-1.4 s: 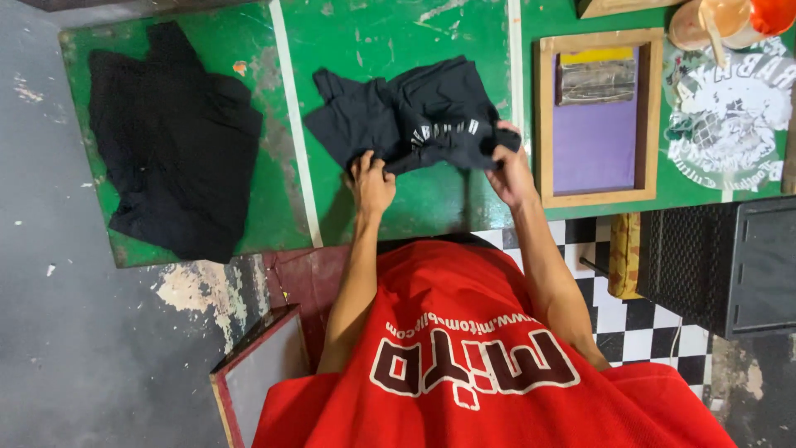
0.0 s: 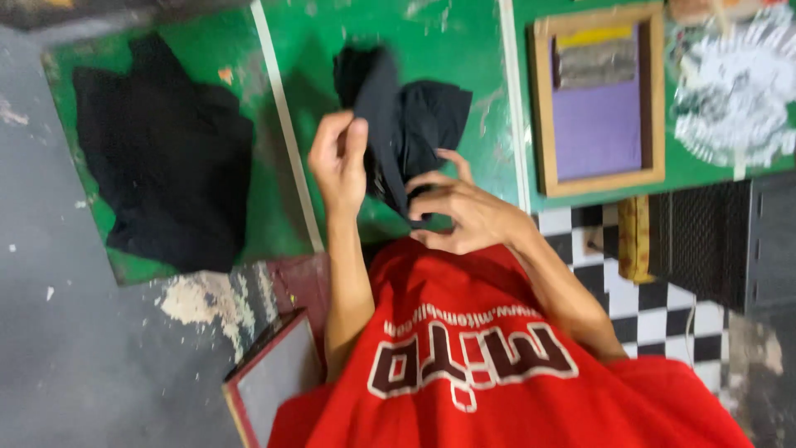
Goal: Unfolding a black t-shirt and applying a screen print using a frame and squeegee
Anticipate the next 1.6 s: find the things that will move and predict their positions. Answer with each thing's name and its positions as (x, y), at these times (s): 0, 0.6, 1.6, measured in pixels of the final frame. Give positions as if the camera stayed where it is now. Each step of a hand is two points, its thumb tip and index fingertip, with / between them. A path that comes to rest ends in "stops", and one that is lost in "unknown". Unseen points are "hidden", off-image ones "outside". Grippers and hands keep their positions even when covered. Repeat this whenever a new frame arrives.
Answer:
black t-shirt with white print: (398, 134) (388, 136) (381, 134)
left hand: (357, 122)/(359, 115) (381, 184)/(380, 173) (331, 129)/(331, 146)
right hand: (416, 230)/(420, 219) (429, 180)/(419, 139) (419, 173)/(419, 173)

